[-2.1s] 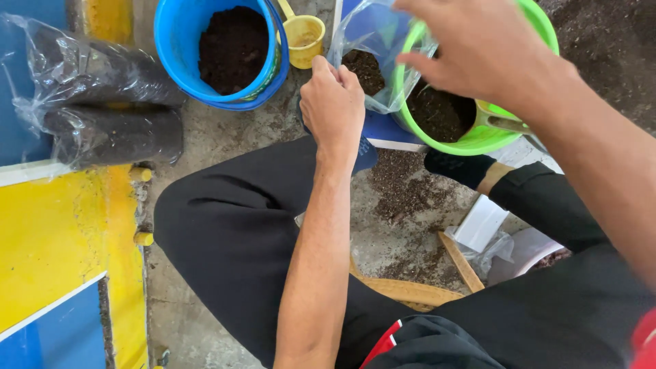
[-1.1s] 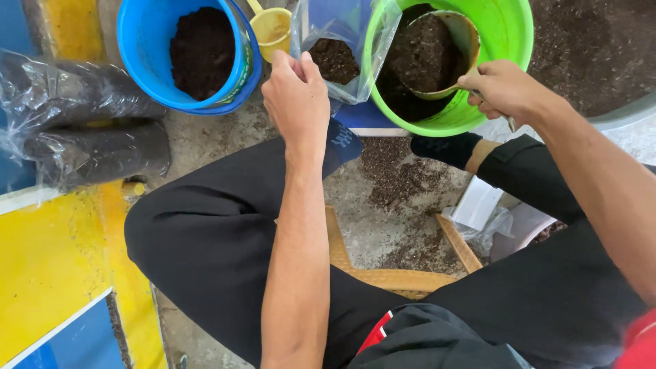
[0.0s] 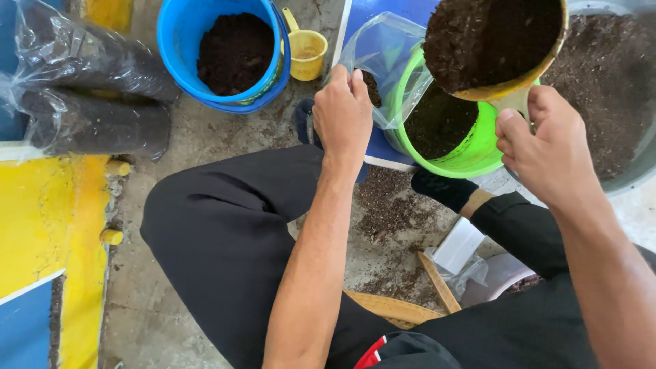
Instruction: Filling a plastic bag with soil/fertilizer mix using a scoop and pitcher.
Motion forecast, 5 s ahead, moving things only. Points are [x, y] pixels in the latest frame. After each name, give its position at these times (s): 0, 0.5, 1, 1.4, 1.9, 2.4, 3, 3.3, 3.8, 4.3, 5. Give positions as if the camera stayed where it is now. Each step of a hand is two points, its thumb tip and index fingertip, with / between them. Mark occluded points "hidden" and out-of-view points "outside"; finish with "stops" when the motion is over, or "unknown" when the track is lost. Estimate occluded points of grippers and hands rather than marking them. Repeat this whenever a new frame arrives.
large worn yellow scoop: [495, 43] [446, 35] [407, 45] [400, 50] [391, 56] [456, 23] [531, 77] [474, 97] [445, 119] [439, 117] [445, 99]
open clear plastic bag of soil: [379, 72] [367, 75] [370, 93] [378, 103] [372, 106] [370, 66] [385, 70] [390, 66] stops
green bucket: [456, 108] [456, 108] [456, 108] [456, 108] [456, 108] [456, 108] [456, 108] [468, 99] [473, 99] [467, 101] [470, 103]
left hand: [359, 70]/[351, 86] [355, 69]/[352, 84] [351, 69]/[351, 80] [349, 75]/[350, 73] [355, 79]/[350, 69] [351, 65]/[352, 85] [369, 69]/[354, 103] [404, 122]/[383, 129] [412, 130]/[401, 123] [410, 132]/[400, 120] [411, 129]/[404, 123]
right hand: [501, 114]/[500, 104] [450, 107]/[470, 78] [432, 116]/[440, 87] [436, 117]/[435, 87] [432, 118]/[430, 86] [461, 100]/[478, 74] [527, 137]/[548, 125] [497, 152]/[502, 132] [496, 101]/[475, 102] [468, 91]/[463, 98] [466, 138]/[465, 122]

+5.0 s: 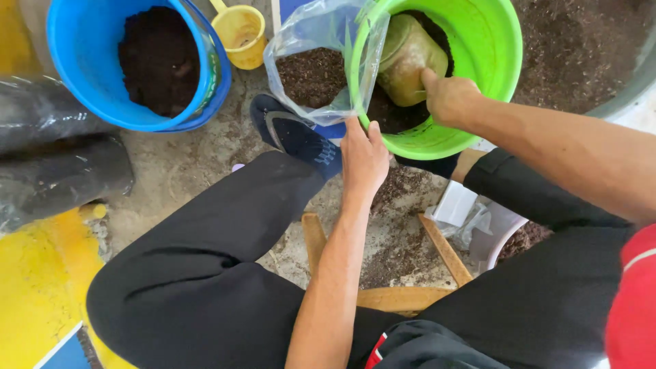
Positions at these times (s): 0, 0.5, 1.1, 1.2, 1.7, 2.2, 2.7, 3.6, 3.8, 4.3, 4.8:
large worn yellow scoop: [410, 62] [419, 59] [421, 79] [421, 78] [410, 94] [447, 83] [444, 85] [405, 8] [372, 15] [382, 1] [400, 15]
open clear plastic bag of soil: [320, 67] [320, 67] [320, 67] [320, 67] [320, 67] [314, 66] [312, 70] [302, 76] [294, 75] [301, 75] [305, 83]
green bucket: [436, 72] [437, 65] [450, 67] [451, 66] [426, 76] stops
left hand: [374, 118]/[366, 111] [380, 111]/[366, 98] [387, 115]/[376, 104] [386, 113]/[373, 101] [320, 104]/[304, 123] [269, 72]/[242, 82] [266, 68]/[259, 83] [271, 70]/[266, 80] [269, 68]/[265, 81] [265, 68]/[264, 83] [260, 59]/[255, 75]
right hand: [441, 102]/[437, 84] [451, 103]/[451, 85] [428, 115]/[441, 111] [427, 111]/[456, 108] [442, 95]/[460, 98] [478, 105]/[491, 126] [474, 114]/[482, 132] [465, 91]/[453, 60] [442, 87]/[439, 54] [451, 70]/[437, 53] [470, 98]/[470, 81]

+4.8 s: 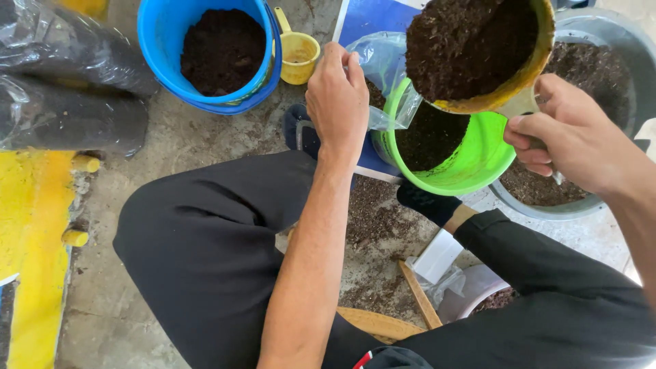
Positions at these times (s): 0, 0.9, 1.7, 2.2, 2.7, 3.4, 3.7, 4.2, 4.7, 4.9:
large worn yellow scoop: [480, 49] [429, 50] [411, 52] [405, 59] [456, 44] [466, 126] stops
open clear plastic bag of soil: [381, 82] [377, 98] [381, 103] [380, 111] [376, 81] [379, 77] [379, 73] [376, 81] [371, 88] [367, 101]
left hand: [355, 52]/[346, 63] [355, 49]/[345, 66] [346, 57]/[343, 62] [354, 68]/[340, 58] [343, 53]/[340, 63] [347, 55]/[342, 64] [349, 55]/[340, 59] [332, 61]/[331, 64] [322, 60]/[320, 65] [322, 65]/[312, 63]
right hand: [511, 125]/[513, 113] [460, 118]/[479, 95] [444, 129]/[449, 104] [440, 128]/[445, 102] [475, 123]/[488, 98] [446, 58]/[461, 67] [402, 72]/[413, 89] [423, 87]/[415, 112] [425, 96]/[416, 119] [421, 103]/[415, 122]

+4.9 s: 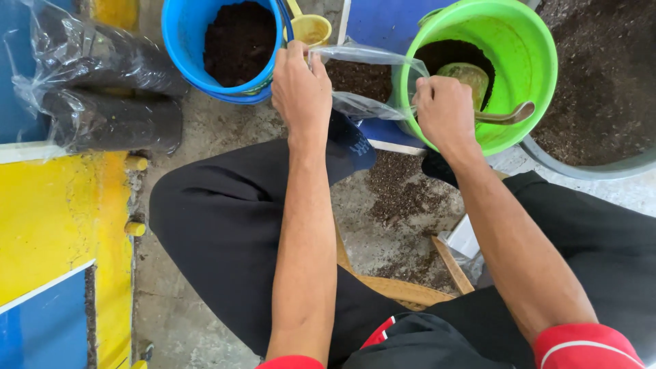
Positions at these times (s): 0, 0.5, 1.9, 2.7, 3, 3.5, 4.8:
large worn yellow scoop: [464, 87] [464, 87] [464, 87] [468, 99] [446, 96] [450, 84] [467, 107]
open clear plastic bag of soil: [364, 82] [357, 78] [373, 64] stops
green bucket: [480, 77] [480, 77] [480, 77] [478, 81] [480, 81] [476, 84] [492, 84]
left hand: [313, 54]/[304, 53] [304, 50]/[289, 60] [344, 29]/[313, 44] [421, 115]/[408, 118] [423, 118]/[403, 109] [424, 117]/[410, 122] [432, 120]/[421, 111]
right hand: [420, 76]/[418, 97] [427, 69]/[438, 84] [475, 93]/[498, 51] [529, 90]/[519, 63] [491, 73]/[481, 55] [507, 79]/[496, 60] [455, 120]/[460, 102]

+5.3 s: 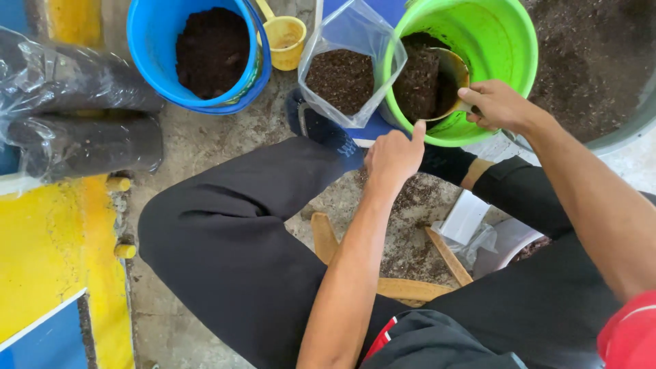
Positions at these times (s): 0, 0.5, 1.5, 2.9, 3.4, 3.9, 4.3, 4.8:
large worn yellow scoop: [433, 84] [455, 69] [471, 31] [385, 39] [376, 36] [361, 34] [350, 36] [352, 44]
open clear plastic bag of soil: [346, 70] [346, 70] [339, 67] [334, 82] [330, 86] [333, 89] [335, 92] [335, 103]
left hand: [422, 124]/[404, 143] [294, 88]/[266, 86] [301, 61]/[289, 68] [303, 58]/[296, 72] [299, 59]/[293, 68] [299, 60]/[294, 65] [297, 61]/[294, 64] [300, 70]/[288, 57]
right hand: [461, 93]/[463, 103] [483, 87]/[475, 102] [502, 113]/[492, 98] [421, 99]/[435, 59] [412, 103]/[419, 63] [406, 101]/[404, 61] [410, 102]/[399, 66] [412, 102]/[400, 72]

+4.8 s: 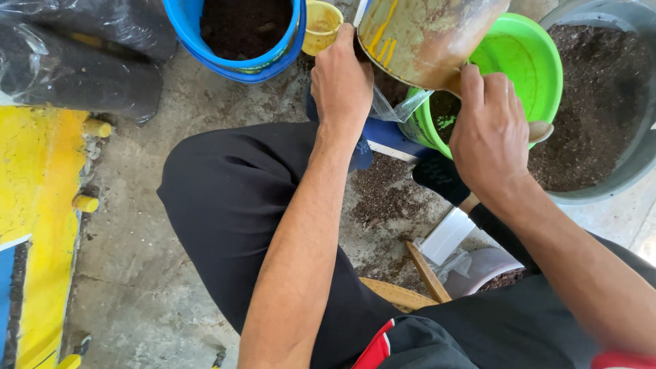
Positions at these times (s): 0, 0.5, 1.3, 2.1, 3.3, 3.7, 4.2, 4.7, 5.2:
large worn yellow scoop: [430, 36] [432, 36] [457, 34] [605, 61] [473, 101] [478, 98] [462, 98] [444, 114] [444, 114]
open clear plastic bag of soil: [392, 90] [391, 87] [405, 75] [404, 32] [414, 77] stops
green bucket: [488, 88] [488, 88] [488, 88] [488, 88] [478, 99] [496, 100] [497, 113] [486, 109] [478, 101]
left hand: [361, 51]/[354, 35] [360, 50]/[351, 36] [380, 44]/[380, 23] [450, 39]/[415, 53] [428, 123]/[416, 106] [443, 134]/[431, 105] [443, 142]/[430, 106] [432, 135]/[416, 108] [425, 139]/[396, 154]
right hand: [469, 106]/[470, 74] [470, 105]/[470, 75] [490, 105]/[499, 74] [580, 115]/[621, 93] [443, 143]/[453, 130] [433, 112]/[443, 94] [430, 136]/[428, 117] [451, 149]/[451, 143] [466, 140]/[474, 143]

